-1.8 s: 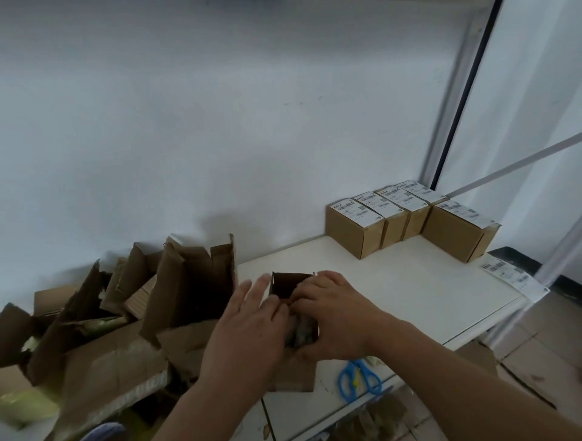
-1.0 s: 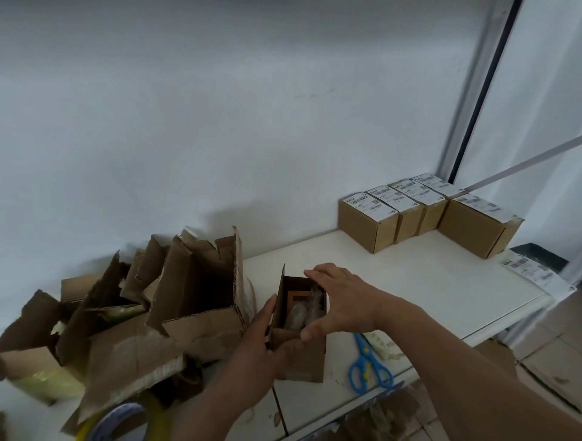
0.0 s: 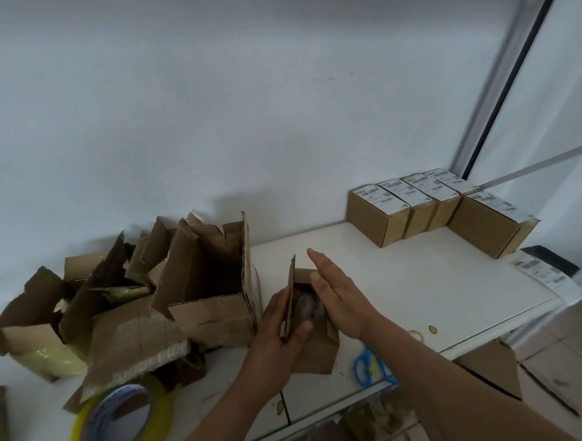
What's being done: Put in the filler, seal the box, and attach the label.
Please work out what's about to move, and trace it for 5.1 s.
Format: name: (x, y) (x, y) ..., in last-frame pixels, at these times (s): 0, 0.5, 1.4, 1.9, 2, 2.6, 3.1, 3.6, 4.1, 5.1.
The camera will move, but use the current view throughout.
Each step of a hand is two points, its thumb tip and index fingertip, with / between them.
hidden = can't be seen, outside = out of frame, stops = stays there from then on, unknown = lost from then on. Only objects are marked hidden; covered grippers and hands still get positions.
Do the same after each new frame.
small brown cardboard box: (312, 327) (303, 328) (299, 334) (294, 334) (294, 335) (294, 345) (286, 358) (299, 343) stops
yellow tape roll: (122, 412) (122, 412) (122, 412) (122, 412) (122, 412) (122, 412) (122, 417) (211, 438) (290, 391) (331, 362)
left hand: (315, 316)/(299, 281) (292, 319)/(294, 294) (286, 316)/(288, 306) (277, 313)/(278, 308) (279, 312)/(278, 307) (231, 359)/(228, 372) (148, 435)/(138, 415) (225, 420)/outside (297, 367)/(296, 371) (295, 255)/(296, 261)
right hand: (313, 273)/(309, 249) (311, 279)/(323, 262) (302, 298)/(303, 288) (303, 292)/(301, 285) (303, 292)/(302, 286) (298, 299)/(312, 279) (274, 358)/(284, 322) (263, 386)/(261, 374) (306, 372)/(290, 361) (313, 319)/(312, 325)

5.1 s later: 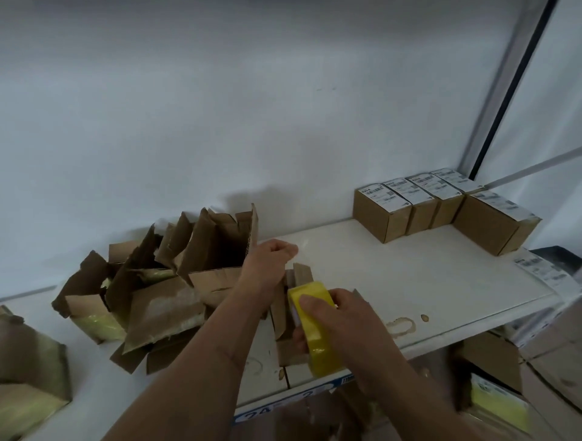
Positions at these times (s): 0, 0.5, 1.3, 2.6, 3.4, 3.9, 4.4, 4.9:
small brown cardboard box: (289, 314) (285, 308) (282, 304) (285, 307) (289, 308) (294, 316) (295, 318) (294, 304)
yellow tape roll: (315, 327) (309, 314) (288, 307) (289, 302) (298, 337) (299, 366) (295, 385) (299, 376)
left hand: (295, 245)/(296, 251) (289, 256)/(290, 262) (282, 256)/(283, 261) (283, 269)/(281, 270) (320, 265)/(302, 278) (328, 268)/(305, 277) (320, 266)/(304, 266) (314, 319)/(299, 276)
right hand: (299, 291)/(303, 300) (289, 286)/(295, 298) (273, 280)/(279, 293) (276, 272)/(282, 285) (286, 303)/(289, 319) (284, 333)/(286, 349) (284, 356)/(289, 367) (285, 349)/(292, 344)

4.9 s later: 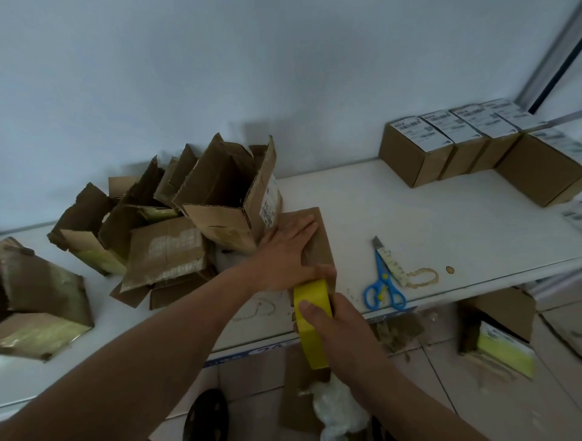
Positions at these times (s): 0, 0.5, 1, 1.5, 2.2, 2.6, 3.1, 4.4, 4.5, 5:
small brown cardboard box: (311, 250) (316, 244) (317, 243) (316, 234) (315, 231) (308, 231) stops
yellow tape roll: (314, 323) (318, 318) (318, 319) (312, 310) (318, 304) (315, 303) (315, 303) (325, 308) (324, 308) (316, 311)
pale utility knife: (390, 262) (390, 262) (390, 262) (390, 262) (390, 262) (384, 257) (393, 254) (352, 263) (358, 264) hidden
left hand: (332, 266)/(316, 220) (339, 259)/(320, 211) (335, 265)/(318, 216) (332, 262)/(317, 210) (331, 251)/(313, 205) (307, 247)/(285, 258) (313, 262)/(311, 272) (305, 269)/(309, 271) (304, 269)/(309, 272) (309, 265)/(312, 268)
right hand: (301, 296)/(307, 290) (307, 292)/(310, 304) (309, 288)/(311, 306) (301, 290)/(303, 291) (307, 282)/(313, 291) (374, 247)/(383, 260) (406, 261)/(406, 264) (335, 258)/(336, 261) (347, 259)/(346, 258) (322, 241)/(321, 223)

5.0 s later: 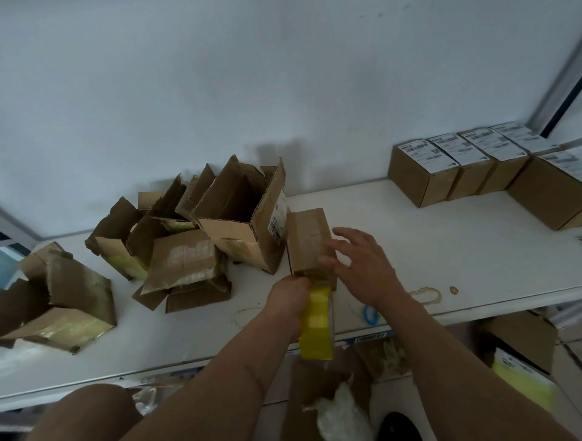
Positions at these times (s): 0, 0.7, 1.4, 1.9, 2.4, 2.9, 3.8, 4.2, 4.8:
yellow tape roll: (316, 323) (288, 333) (270, 316) (269, 315) (271, 317) (270, 318) (222, 309) stops
left hand: (311, 279)/(314, 281) (284, 287)/(290, 289) (262, 278)/(268, 276) (260, 280)/(262, 265) (262, 286)/(269, 281) (258, 284)/(263, 284) (280, 293)/(267, 294) (365, 274)/(353, 272) (550, 249)/(535, 246)
right hand: (323, 256)/(324, 240) (302, 273)/(307, 248) (272, 291)/(279, 271) (275, 281)/(270, 287) (274, 285)/(270, 294) (269, 282)/(262, 284) (313, 278)/(308, 286) (398, 292)/(393, 280) outside

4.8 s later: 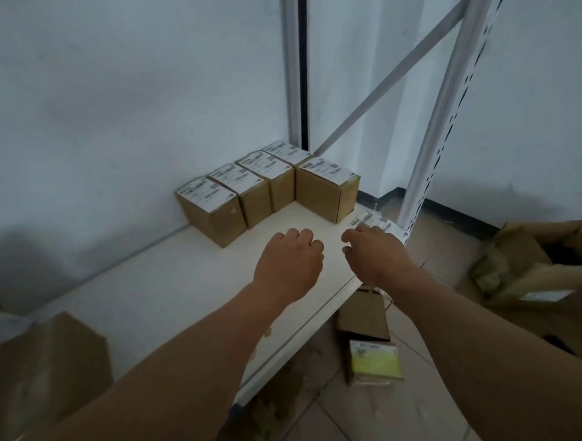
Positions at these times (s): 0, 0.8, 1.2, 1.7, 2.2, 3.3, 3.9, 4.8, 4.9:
small brown cardboard box: (53, 377) (53, 377) (53, 377) (53, 377) (53, 377) (70, 384) (72, 384) (86, 380) (93, 379)
white shipping label: (377, 225) (365, 223) (359, 244) (296, 289) (189, 344) (43, 370) (44, 369) (60, 369) (67, 367)
left hand: (318, 254)/(307, 255) (336, 239)/(332, 239) (324, 237)/(317, 239) (254, 281)/(244, 286) (75, 340)/(76, 339) outside/(8, 358) (1, 410)/(21, 391) (17, 406)/(37, 392) (23, 408)/(41, 396)
right hand: (343, 243)/(344, 237) (357, 224)/(373, 212) (368, 229)/(367, 228) (302, 266)/(302, 266) (183, 306)/(187, 311) (41, 328)/(49, 322) (42, 331)/(48, 329) outside/(52, 300) outside/(61, 308)

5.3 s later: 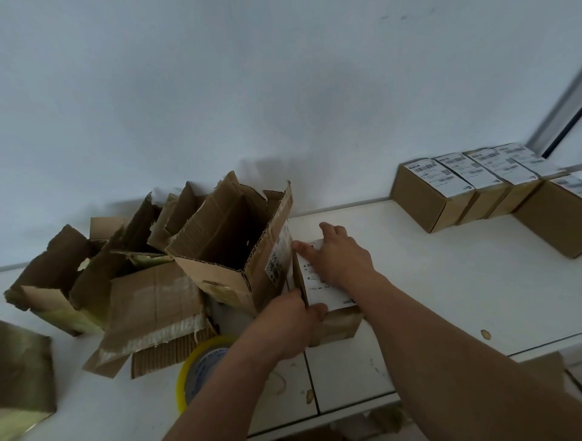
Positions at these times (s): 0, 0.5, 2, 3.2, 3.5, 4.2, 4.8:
small brown cardboard box: (327, 296) (329, 295) (328, 293) (334, 300) (365, 281) (537, 242) (553, 223)
white shipping label: (323, 278) (326, 275) (324, 274) (336, 286) (370, 270) (547, 230) (562, 212)
left hand: (324, 301)/(316, 295) (326, 305)/(321, 302) (319, 288)/(319, 287) (347, 323)/(331, 310) (391, 312)/(368, 296) outside/(559, 263) outside/(562, 240)
right hand: (294, 239)/(321, 224) (315, 262)/(333, 255) (316, 252)/(336, 245) (347, 285)/(342, 285) (381, 267)/(375, 272) (572, 240)/(563, 247) outside/(576, 223)

